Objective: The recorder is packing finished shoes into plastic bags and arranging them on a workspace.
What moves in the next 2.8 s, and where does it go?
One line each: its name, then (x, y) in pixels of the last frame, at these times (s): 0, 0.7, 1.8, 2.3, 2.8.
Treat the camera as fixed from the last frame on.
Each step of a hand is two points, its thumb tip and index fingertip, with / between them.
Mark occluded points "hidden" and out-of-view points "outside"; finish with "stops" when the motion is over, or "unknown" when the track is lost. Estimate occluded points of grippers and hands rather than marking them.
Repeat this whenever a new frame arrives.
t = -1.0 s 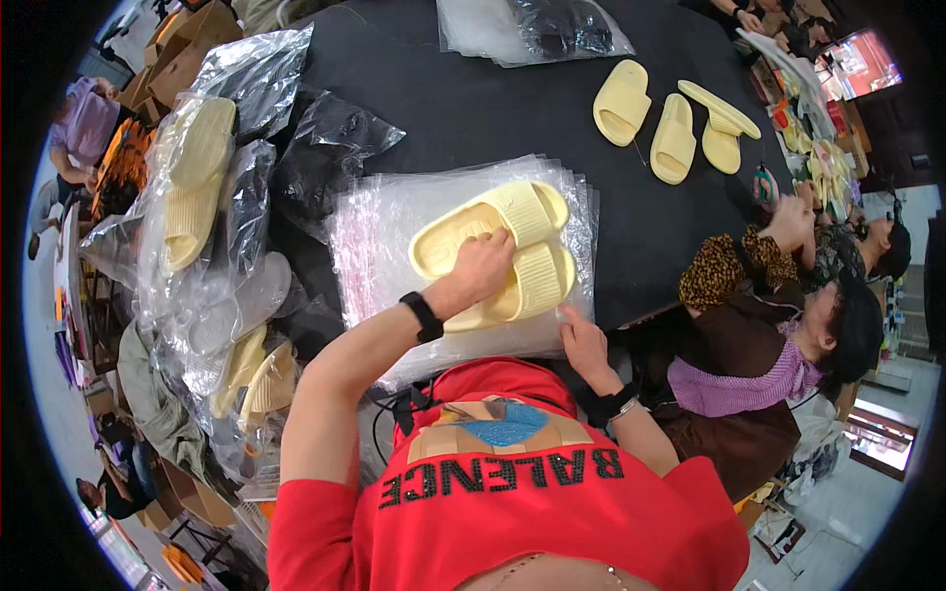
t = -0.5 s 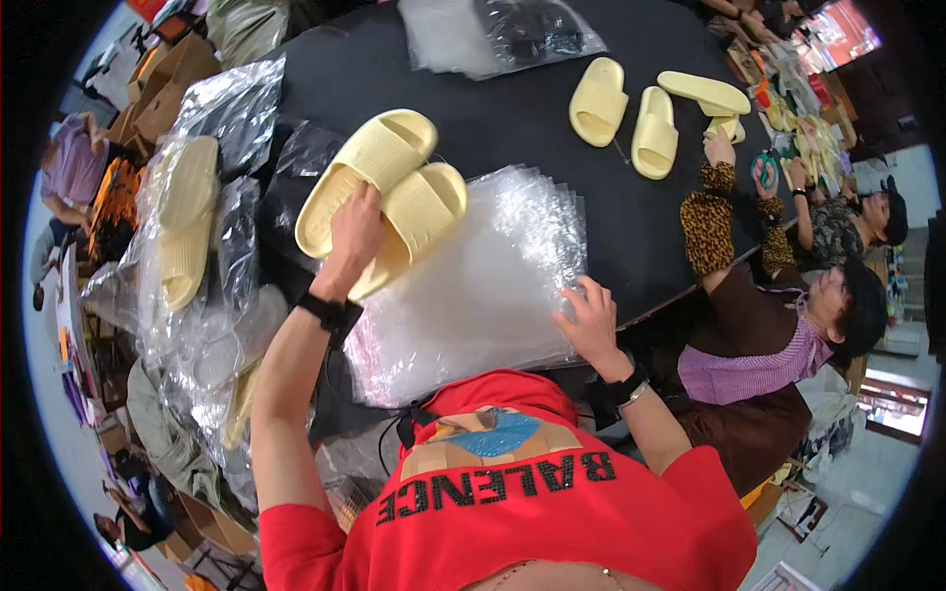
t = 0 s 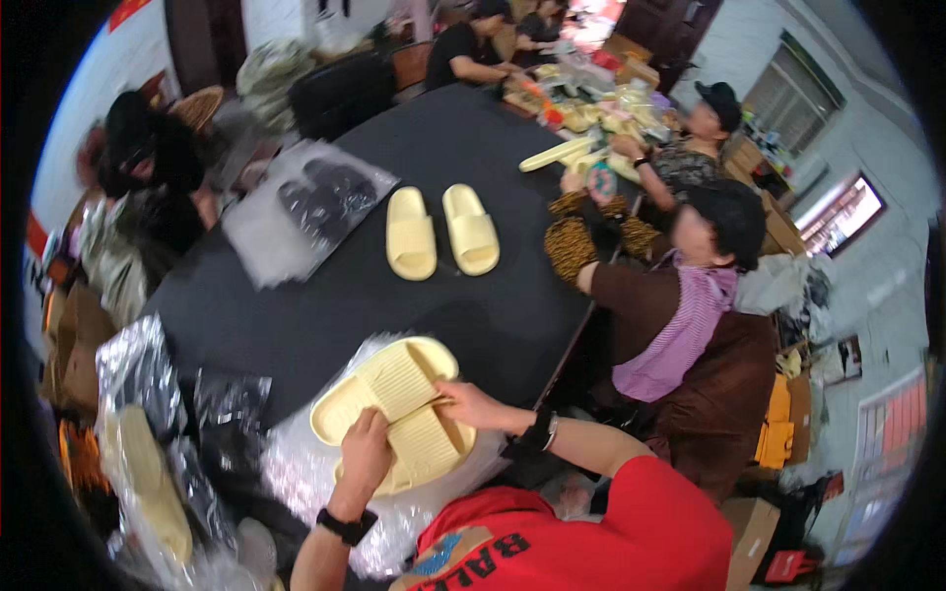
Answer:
pair of pale yellow slippers: (396, 414) (456, 187) stops
yellow slippers in a clear plastic bag: (149, 480) (149, 480) (149, 480) (151, 480) (247, 443)
left hand: (385, 437)/(388, 421) (371, 488)/(363, 472) (328, 495)/(300, 497) (142, 535)/(136, 554) (363, 493)/(364, 475)
right hand: (443, 407)/(428, 390) (454, 341)/(457, 318) (441, 401)/(445, 368) (450, 424)/(439, 383) (416, 427)/(400, 405)

